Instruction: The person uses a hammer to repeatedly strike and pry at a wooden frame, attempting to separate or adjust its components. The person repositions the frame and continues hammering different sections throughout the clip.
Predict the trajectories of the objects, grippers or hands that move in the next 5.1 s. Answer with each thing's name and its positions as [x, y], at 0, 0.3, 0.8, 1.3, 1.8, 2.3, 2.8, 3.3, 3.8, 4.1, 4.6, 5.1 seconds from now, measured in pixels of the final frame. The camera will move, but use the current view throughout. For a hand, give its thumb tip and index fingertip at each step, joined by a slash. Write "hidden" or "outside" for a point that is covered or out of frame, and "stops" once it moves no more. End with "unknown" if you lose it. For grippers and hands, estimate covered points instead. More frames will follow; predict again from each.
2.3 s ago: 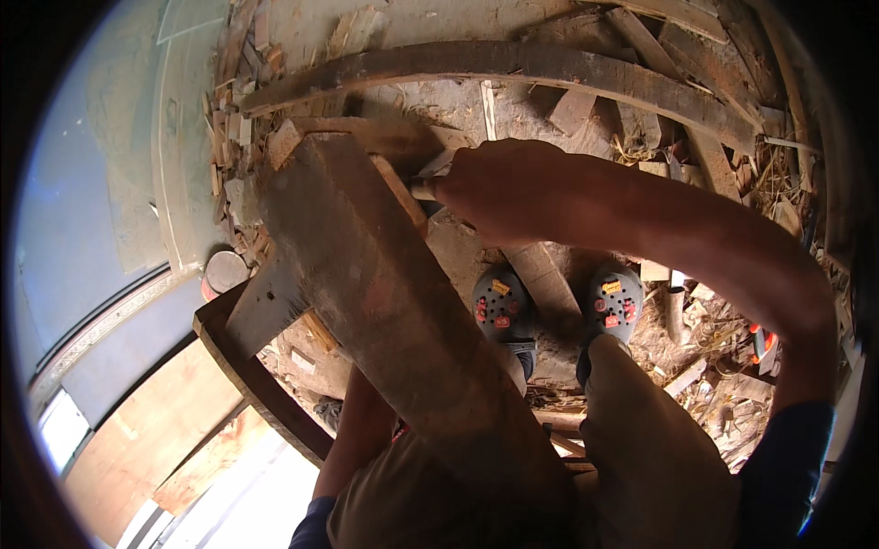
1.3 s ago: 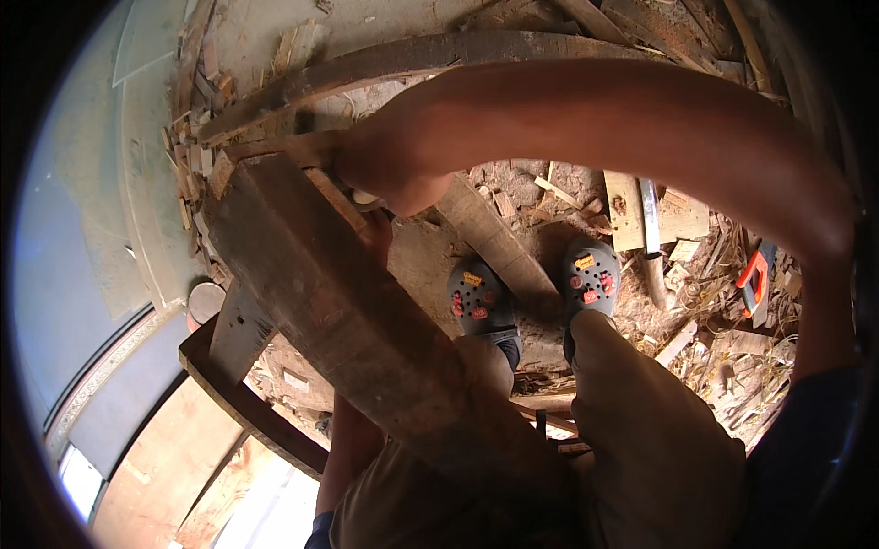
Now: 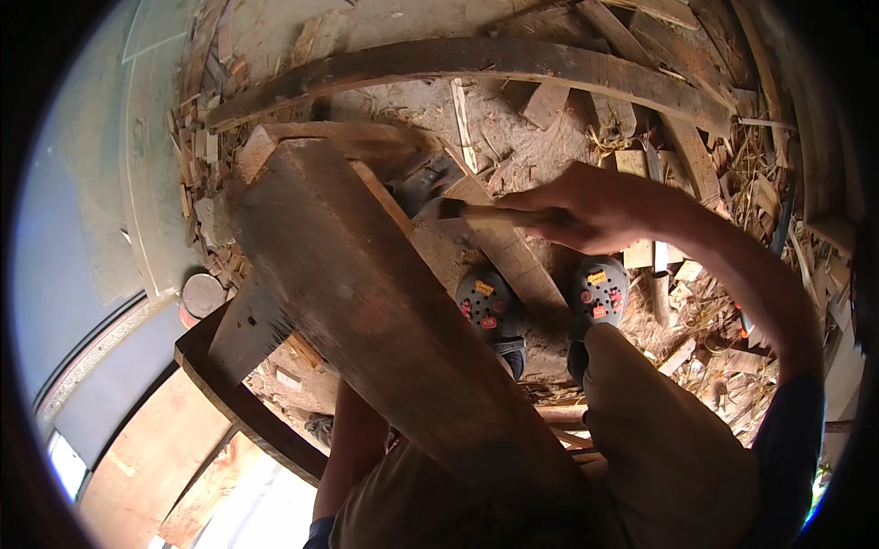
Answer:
claw hammer with wooden handle: [488, 214] [505, 150] [504, 147] [500, 149] [473, 172] [442, 220] [460, 217] [438, 224] [451, 217] [449, 221] [519, 270] [451, 224]
wooden frame: [350, 288] [353, 287] [345, 297] [348, 295] [340, 299] [344, 299] [354, 290] [333, 304] [340, 297] [347, 295] stops
right hand: [538, 218]/[494, 200] [533, 187]/[520, 160] [530, 182]/[516, 156] [526, 176]/[507, 152] [533, 205]/[484, 167] [509, 230]/[497, 205] [484, 254]/[493, 242] [475, 261]/[478, 242] [499, 253]/[497, 230] [491, 262]/[494, 242] [536, 309]/[545, 297] [482, 256]/[499, 244]

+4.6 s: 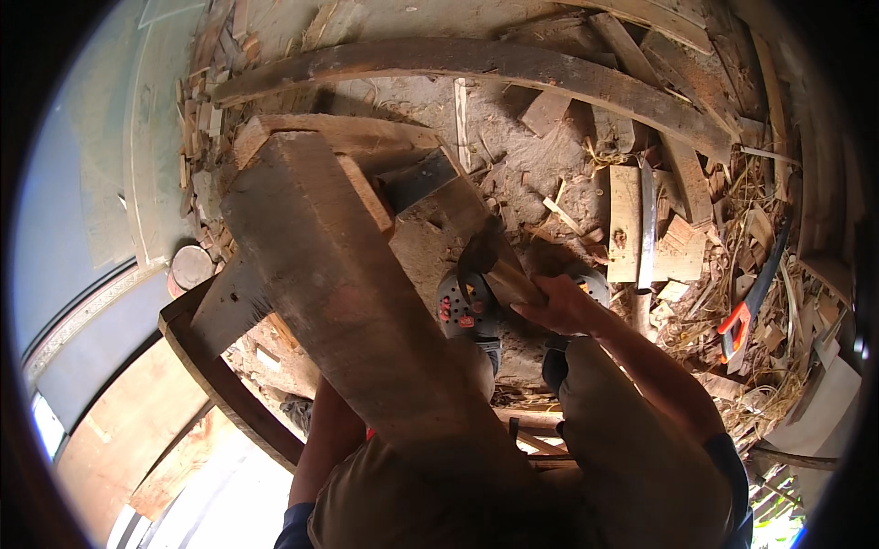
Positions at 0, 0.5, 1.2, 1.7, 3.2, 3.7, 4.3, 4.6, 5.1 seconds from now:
claw hammer with wooden handle: [503, 272] [438, 220] [443, 204] [457, 212] [505, 196] [473, 187] [474, 194] [473, 185] [487, 175]
wooden frame: [336, 281] [338, 284] [337, 282] [345, 281] [355, 292] [344, 285] [349, 282] [337, 282] [329, 291]
right hand: [515, 312]/[527, 301] [465, 255]/[484, 244] [467, 239]/[486, 234] [483, 230]/[499, 222] [500, 238]/[513, 224] [453, 237]/[481, 202] [470, 243]/[487, 226] [489, 236]/[502, 224] [510, 218]/[511, 201]

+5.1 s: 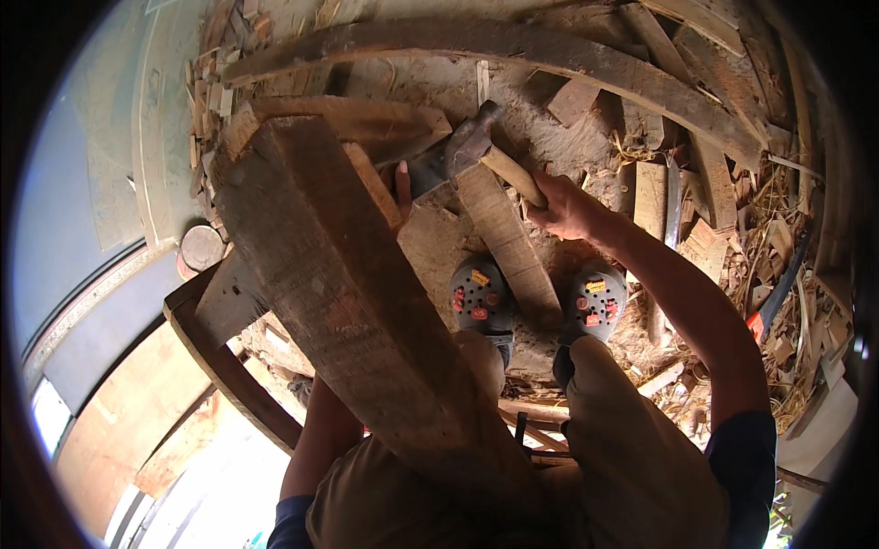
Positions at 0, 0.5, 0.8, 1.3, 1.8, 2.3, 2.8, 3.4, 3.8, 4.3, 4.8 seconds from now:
claw hammer with wooden handle: [501, 163] [495, 170] [499, 168] [525, 150] [520, 166] [511, 148] [505, 149] [515, 170] [494, 174] [481, 180] [498, 176]
wooden frame: [336, 279] [341, 273] [356, 269] [366, 270] [355, 278] [343, 274] [341, 278] [347, 278] [353, 274] stops
right hand: [524, 208]/[525, 192] [497, 224]/[508, 220] [498, 223]/[512, 213] [503, 214]/[515, 213] [533, 189]/[528, 214] [533, 165]/[543, 198] [525, 164]/[531, 198] [531, 205]/[536, 218] [503, 236]/[517, 193] [463, 199]/[475, 202] [491, 188]/[493, 196]

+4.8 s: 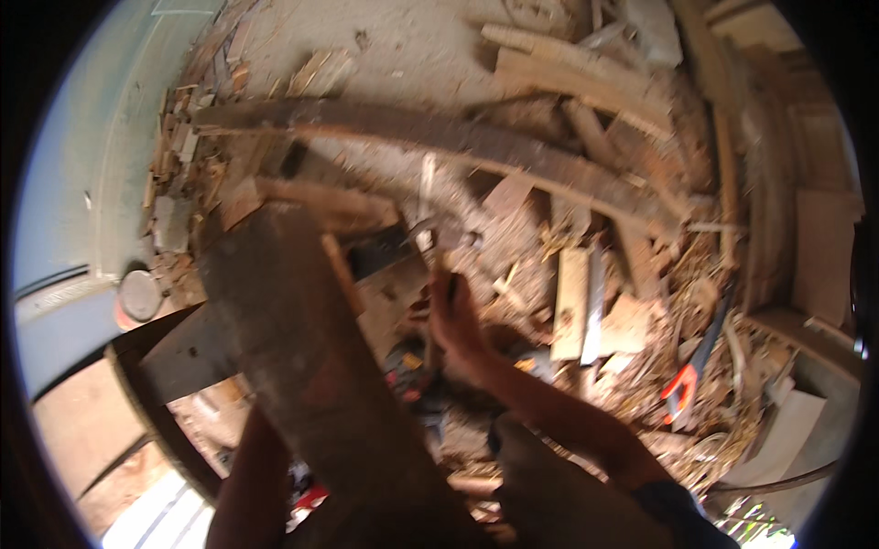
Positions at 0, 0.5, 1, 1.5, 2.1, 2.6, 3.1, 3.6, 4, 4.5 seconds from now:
claw hammer with wooden handle: [441, 264] [439, 265] [426, 269] [427, 271] [434, 265] [456, 298] [387, 276] [405, 270] [415, 267] [414, 278]
wooden frame: [295, 343] [312, 338] [310, 341] [311, 333] [324, 346] [309, 356] stops
left hand: [336, 243]/[335, 250] [334, 250]/[333, 257] [338, 248]/[336, 255] [346, 243]/[345, 240] [387, 272]/[360, 241] [379, 265]/[348, 227] [388, 267]/[361, 226] [389, 266]/[366, 226] [390, 272]/[369, 235] [387, 283]/[384, 237]
right hand: [434, 274]/[434, 282] [402, 285]/[416, 286] [414, 298]/[429, 288] [424, 300]/[439, 277] [425, 288]/[441, 285] [443, 316]/[458, 311] [413, 301]/[422, 277] [415, 294]/[436, 277] [423, 290]/[441, 277] [433, 299]/[449, 284]

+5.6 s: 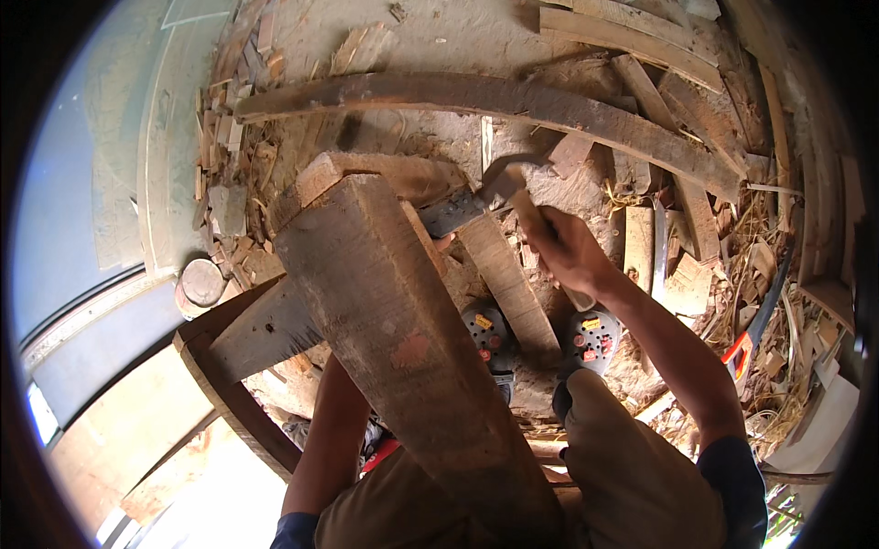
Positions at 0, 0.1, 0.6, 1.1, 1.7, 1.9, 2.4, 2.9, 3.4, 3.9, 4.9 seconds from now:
claw hammer with wooden handle: [525, 209] [530, 197] [517, 199] [508, 194] [505, 210] [471, 243] [426, 217] [417, 220] [422, 210] [441, 220] [449, 225]
wooden frame: [385, 323] [389, 321] [383, 329] [368, 338] [366, 337] [368, 331] [350, 305] [346, 313] [344, 311] [362, 309] [342, 321]
left hand: [448, 231]/[431, 184] [450, 229]/[435, 183] [450, 230]/[437, 185] [443, 232]/[422, 185] [449, 234]/[428, 187] [456, 237]/[434, 189] [447, 242]/[426, 194] [446, 246]/[424, 199] [445, 249]/[422, 202] [452, 244]/[429, 198] [451, 234]/[427, 190]
right hand: [524, 222]/[532, 234] [525, 210]/[531, 231] [514, 207]/[527, 232] [504, 207]/[520, 231] [512, 234]/[527, 233] [510, 273]/[496, 249] [464, 251]/[464, 240] [464, 245]/[458, 238] [468, 236]/[452, 224] [468, 243]/[455, 239] [511, 261]/[484, 241]

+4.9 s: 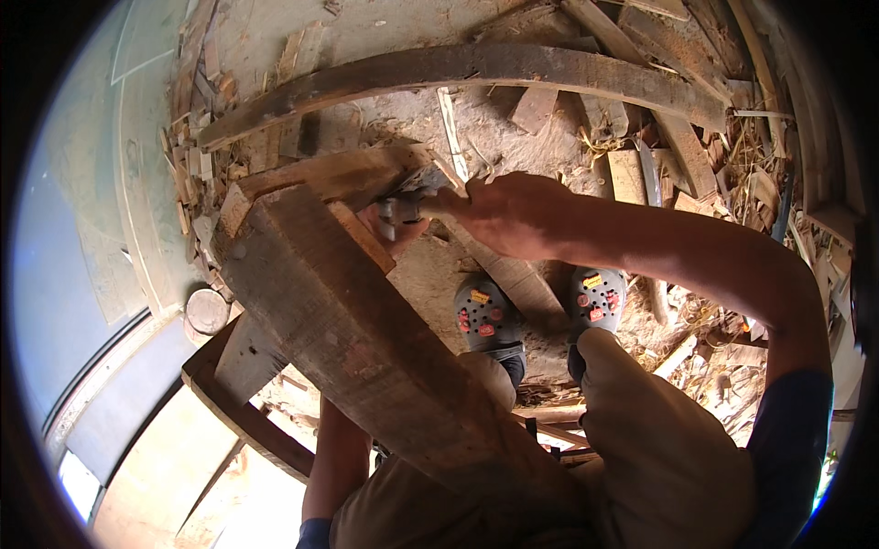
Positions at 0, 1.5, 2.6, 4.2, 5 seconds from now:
wooden frame: [341, 323] [336, 331] [332, 331] [356, 382] [315, 424]
left hand: [432, 214]/[400, 175] [419, 210]/[392, 179] [408, 217]/[393, 186] [297, 419]/[305, 388] [328, 465]/[352, 431]
right hand: [494, 231]/[463, 215] [491, 228]/[454, 192] [478, 228]/[449, 191] [475, 395]/[535, 274] [344, 352]/[270, 155]

